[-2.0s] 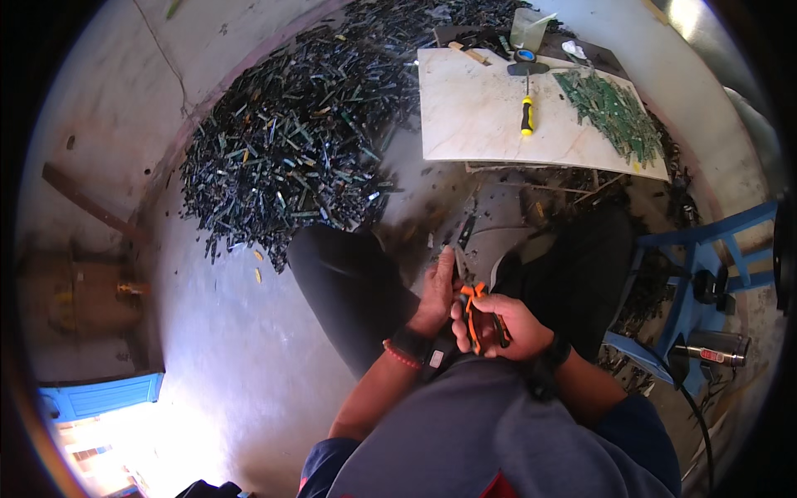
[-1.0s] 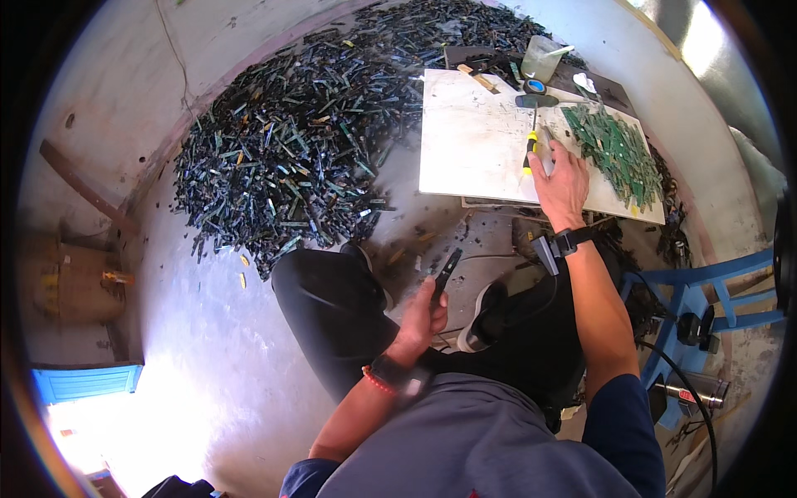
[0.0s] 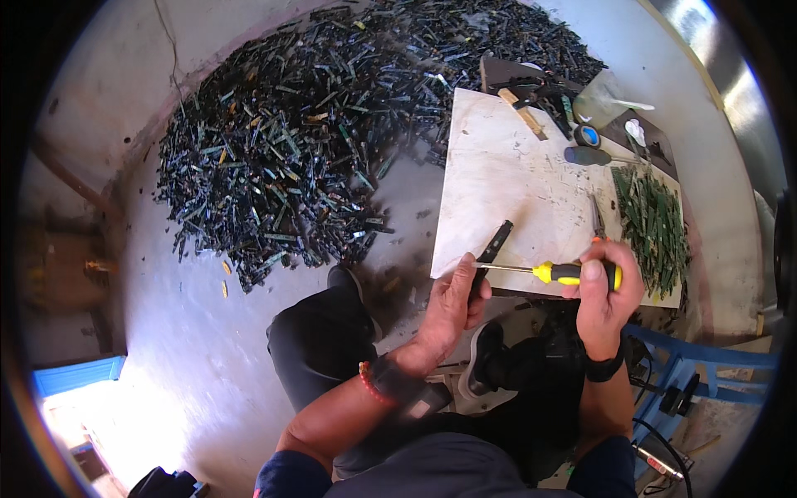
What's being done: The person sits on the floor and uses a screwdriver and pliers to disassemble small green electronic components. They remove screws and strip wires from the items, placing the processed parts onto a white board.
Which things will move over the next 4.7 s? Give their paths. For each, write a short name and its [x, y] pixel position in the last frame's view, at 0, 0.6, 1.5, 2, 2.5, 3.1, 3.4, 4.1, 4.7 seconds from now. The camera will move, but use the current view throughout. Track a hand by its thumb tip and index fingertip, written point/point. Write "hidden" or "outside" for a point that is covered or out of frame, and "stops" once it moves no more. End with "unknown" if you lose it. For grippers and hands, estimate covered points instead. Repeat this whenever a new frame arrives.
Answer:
yellow and black screwdriver: [548, 271] [566, 295] [536, 301] [542, 285] [525, 304] [535, 300] [528, 302] [536, 303] [540, 291]
right hand: [587, 260]/[589, 256] [593, 294]/[606, 291] [555, 304]/[569, 305] [570, 282]/[577, 285] [541, 312]/[550, 315] [553, 303]/[564, 305] [545, 311]/[554, 307] [551, 312]/[563, 312] [558, 288]/[569, 293]

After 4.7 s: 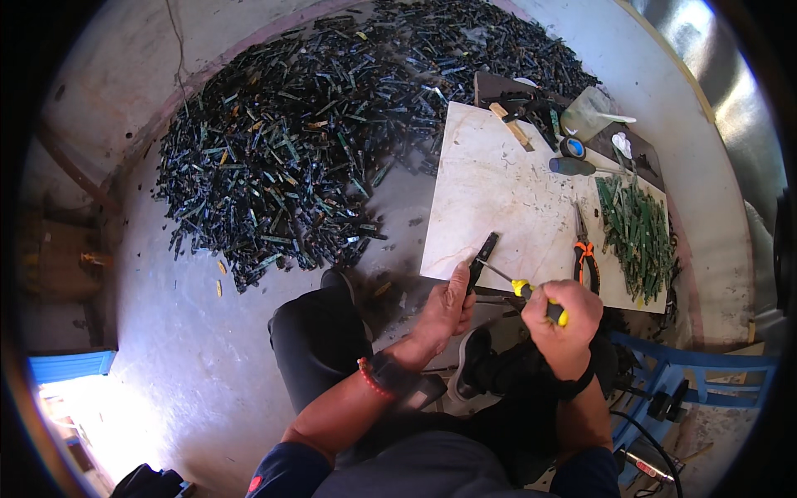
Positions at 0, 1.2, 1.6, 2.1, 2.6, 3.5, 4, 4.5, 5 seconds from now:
yellow and black screwdriver: [522, 289] [515, 296] [533, 272] [516, 301] [507, 303] [525, 288] [518, 290] [528, 272] [520, 247]
right hand: [539, 288]/[549, 291] [533, 299]/[539, 304] [552, 266]/[561, 267] [532, 307]/[542, 309] [519, 310]/[525, 310] [537, 295]/[544, 285] [525, 297]/[528, 294] [540, 278]/[541, 273] [532, 252]/[533, 243]

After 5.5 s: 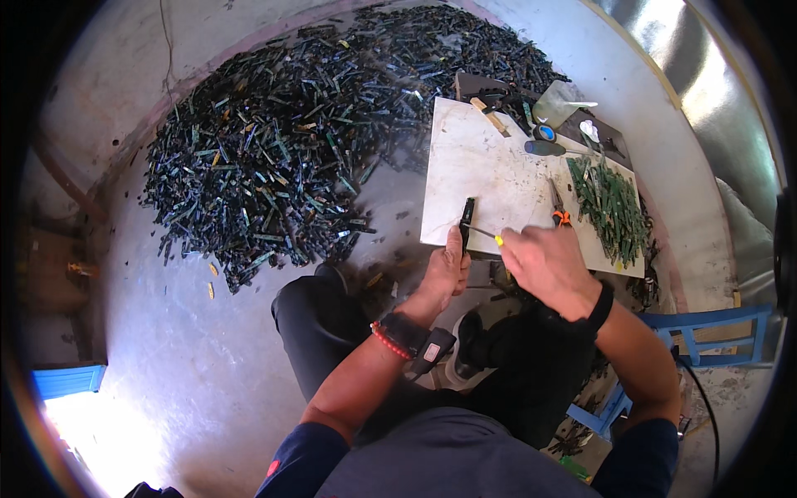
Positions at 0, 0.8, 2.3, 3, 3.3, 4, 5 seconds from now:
yellow and black screwdriver: [501, 240] [505, 202] [495, 224] [502, 203] [505, 205] [530, 189] [494, 278]
right hand: [513, 248]/[521, 248] [513, 202]/[515, 195] [517, 234]/[526, 235] [516, 206]/[518, 200] [515, 200]/[518, 194] [542, 204]/[542, 192] [494, 310]/[496, 283]

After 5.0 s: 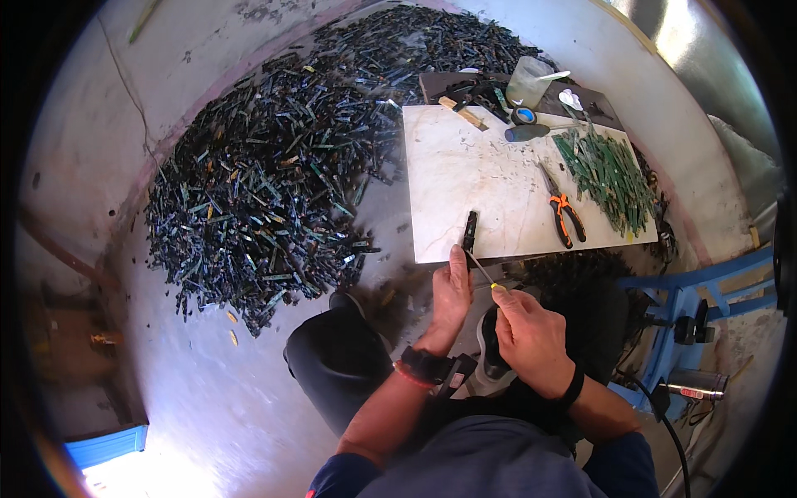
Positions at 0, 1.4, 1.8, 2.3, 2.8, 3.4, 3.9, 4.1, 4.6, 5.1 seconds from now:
orange and black needle-nose pliers: [560, 203] [560, 203] [560, 203] [560, 203] [563, 202] [558, 276] [512, 299] [506, 294] [504, 290] [513, 281]
yellow and black screwdriver: [494, 288] [490, 286] [515, 292] [528, 197] [525, 184] stops
right hand: [503, 317]/[499, 291] [487, 296]/[488, 281] [514, 297]/[513, 281] [526, 210]/[525, 191] [553, 229]/[570, 210] [575, 301]/[541, 284] [529, 327]/[498, 304] [522, 320]/[491, 301] [511, 307]/[490, 302] [523, 290]/[503, 296]

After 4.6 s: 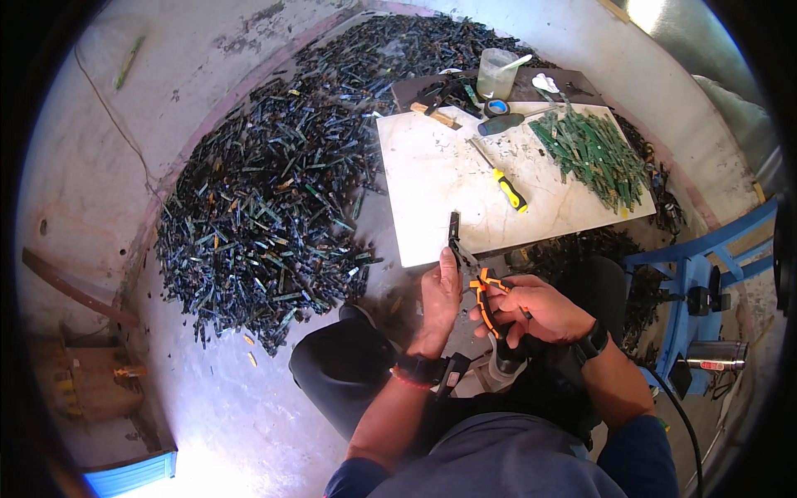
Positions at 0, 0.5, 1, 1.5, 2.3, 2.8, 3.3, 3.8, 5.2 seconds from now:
orange and black needle-nose pliers: [483, 284] [491, 274] [497, 271] [496, 272] [490, 278] [492, 275] [489, 274] [493, 279] [491, 273]
long black electronic strip: [453, 238] [453, 237] [458, 237] [456, 237] [452, 238] [452, 237] [451, 238] [454, 239] [444, 252]
left hand: [443, 249]/[457, 289] [447, 251]/[457, 286] [451, 252]/[455, 285] [452, 253]/[457, 283] [451, 254]/[458, 286] [444, 251]/[456, 290] [445, 252]/[456, 289] [451, 254]/[454, 289] [420, 252]/[432, 289]
right hand: [499, 301]/[479, 298] [509, 282]/[492, 290] [519, 279]/[507, 298] [515, 278]/[501, 296] [501, 273]/[488, 289] [501, 270]/[487, 289] [500, 270]/[489, 289] [501, 275]/[494, 298] [502, 287]/[509, 288]

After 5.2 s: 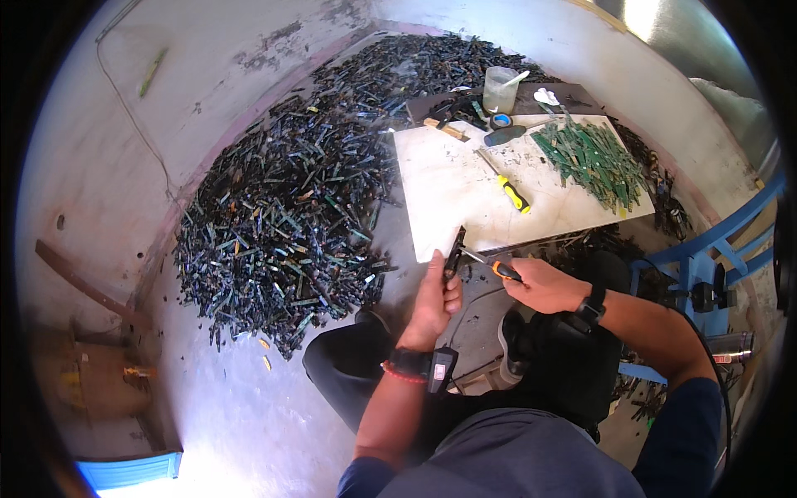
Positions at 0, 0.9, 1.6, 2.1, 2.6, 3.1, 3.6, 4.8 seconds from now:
orange and black needle-nose pliers: [497, 266] [509, 359] [506, 337] [508, 328] [511, 356] [515, 358] [505, 367] [514, 344]
long black electronic strip: [455, 251] [474, 313] [472, 300] [462, 325] [476, 329] [478, 346] [467, 336] [466, 338]
left hand: [433, 251]/[444, 286] [453, 314]/[463, 345] [455, 307]/[458, 336] [457, 331]/[462, 359] [463, 334]/[467, 367] [457, 340]/[458, 375] [428, 325]/[452, 346] [456, 329]/[467, 365]
right hand: [508, 282]/[515, 283] [522, 358]/[509, 380] [510, 356]/[515, 339] [519, 342]/[517, 319] [518, 368]/[525, 365] [526, 372]/[529, 360] [515, 368]/[502, 385] [530, 351]/[528, 339]

